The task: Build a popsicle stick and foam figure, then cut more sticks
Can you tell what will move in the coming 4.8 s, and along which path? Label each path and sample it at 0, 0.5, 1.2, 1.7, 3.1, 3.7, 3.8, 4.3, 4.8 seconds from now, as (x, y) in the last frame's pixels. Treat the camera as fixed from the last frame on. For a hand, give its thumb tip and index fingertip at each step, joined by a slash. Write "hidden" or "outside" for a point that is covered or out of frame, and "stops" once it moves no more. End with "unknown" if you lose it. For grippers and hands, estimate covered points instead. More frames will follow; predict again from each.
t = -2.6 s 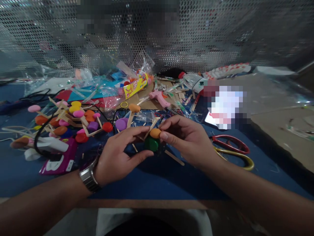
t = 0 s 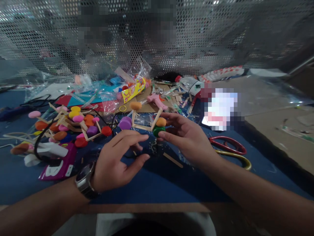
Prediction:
popsicle stick scooter with purple and green wheels and orange foam: (143, 125) (149, 117) (134, 138) (133, 139) (140, 130) (142, 126) (140, 128) (140, 139) (145, 144)
left hand: (145, 153)/(149, 139) (132, 138)/(133, 136) (141, 143)/(141, 128) (139, 141)/(142, 140) (135, 148)/(130, 159) (126, 131)/(116, 112) (133, 136)/(123, 114) (142, 141)/(136, 141) (144, 145)/(140, 145)
right hand: (156, 135)/(158, 116) (165, 122)/(169, 108) (150, 146)/(154, 125) (147, 150)/(152, 128) (154, 135)/(158, 120) (158, 133)/(161, 117) (157, 135)/(160, 118) (156, 143)/(155, 126) (157, 137)/(166, 138)

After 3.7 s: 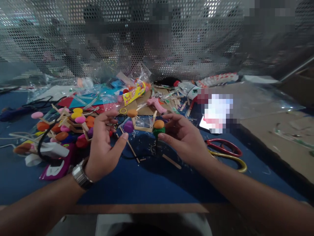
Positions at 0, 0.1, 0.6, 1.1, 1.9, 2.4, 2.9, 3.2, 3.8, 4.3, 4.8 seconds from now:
popsicle stick scooter with purple and green wheels and orange foam: (143, 127) (141, 130) (141, 140) (145, 145) (144, 145) (144, 146) (144, 146) (143, 143) stops
left hand: (128, 132)/(119, 114) (134, 136)/(125, 116) (143, 142)/(137, 141) (145, 146)/(141, 145) (144, 146)/(140, 145) (145, 146)/(140, 144) (148, 148)/(139, 141) (146, 144)/(137, 138) (146, 145)/(136, 140) (144, 144)/(135, 144) (143, 146)/(135, 145)
right hand: (158, 134)/(161, 119) (157, 136)/(160, 120) (156, 143)/(156, 128) (157, 138)/(166, 139) (162, 136)/(164, 140) (171, 129)/(173, 135) (178, 116)/(182, 128) (173, 123)/(170, 119) (154, 154)/(152, 130) (153, 156)/(153, 130) (157, 151)/(155, 135)

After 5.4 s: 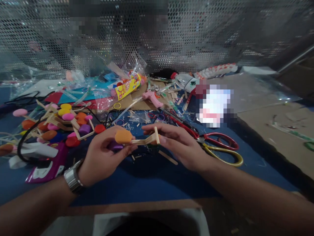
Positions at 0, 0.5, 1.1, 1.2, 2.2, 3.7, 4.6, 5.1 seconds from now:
popsicle stick scooter with purple and green wheels and orange foam: (138, 141) (140, 144) (141, 144) (141, 144) (139, 143) (139, 144) (142, 146) (142, 147)
left hand: (136, 144)/(131, 145) (135, 145)/(134, 146) (137, 146)/(134, 147) (137, 146)/(134, 146) (136, 146)/(134, 145) (137, 146)/(134, 146) (138, 148)/(135, 149) (139, 149)/(136, 149)
right hand: (155, 138)/(143, 132) (150, 145)/(141, 140) (151, 144)/(142, 142) (151, 144)/(141, 142) (149, 155)/(140, 141) (150, 155)/(141, 142) (146, 160)/(141, 142) (146, 156)/(141, 151)

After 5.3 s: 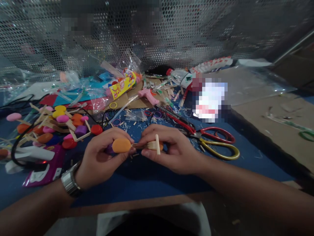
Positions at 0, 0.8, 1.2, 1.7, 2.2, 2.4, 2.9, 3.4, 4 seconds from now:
left hand: (134, 148)/(131, 148) (133, 149)/(130, 150) (133, 149)/(130, 151) (132, 150)/(131, 151) (132, 151)/(131, 151) (131, 151)/(131, 152) (130, 149)/(130, 150) (126, 147)/(126, 147) (127, 150)/(130, 156)
right hand: (141, 155)/(135, 148) (151, 144)/(138, 145) (153, 147)/(139, 144) (152, 144)/(139, 146) (152, 146)/(139, 146) (150, 146)/(139, 146) (154, 147)/(140, 145) (150, 143)/(135, 132) (153, 146)/(135, 131)

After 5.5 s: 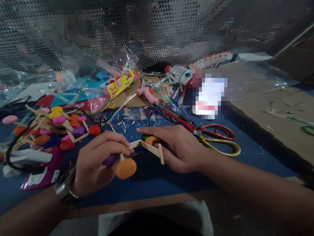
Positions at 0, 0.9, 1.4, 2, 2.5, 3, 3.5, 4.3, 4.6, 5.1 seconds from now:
popsicle stick scooter with purple and green wheels and orange foam: (135, 147) (138, 152) (138, 153) (129, 139) (129, 140) (130, 141) (129, 142) (131, 148) (132, 154) (134, 159)
left hand: (128, 153)/(130, 154) (134, 155)/(133, 157) (133, 156)/(132, 157) (132, 142)/(121, 143) (130, 143)/(122, 145) (132, 144)/(123, 145) (133, 144)/(120, 144) (134, 151)/(120, 148) (135, 156)/(122, 151) (135, 161)/(123, 156)
right hand: (153, 146)/(136, 133) (155, 154)/(138, 140) (156, 155)/(139, 150) (147, 148)/(147, 136) (146, 148)/(148, 138) (146, 145)/(149, 141) (152, 148)/(146, 138) (157, 157)/(149, 145) (159, 162)/(152, 157) (163, 172)/(155, 165)

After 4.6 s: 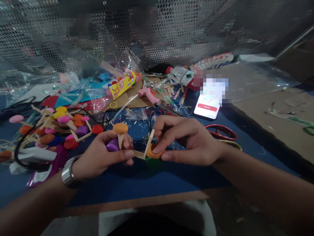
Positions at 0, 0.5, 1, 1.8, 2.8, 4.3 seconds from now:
popsicle stick scooter with purple and green wheels and orange foam: (135, 151) (136, 157) (138, 162) (136, 158) (141, 160) (139, 158)
left hand: (138, 154)/(125, 149) (138, 158)/(126, 154) (138, 163)/(127, 158) (135, 159)/(126, 154) (143, 163)/(133, 159) (141, 159)/(130, 157)
right hand: (161, 160)/(154, 155) (165, 169)/(157, 162) (171, 183)/(161, 170) (178, 161)/(175, 151) (159, 169)/(136, 145) (163, 139)/(152, 127)

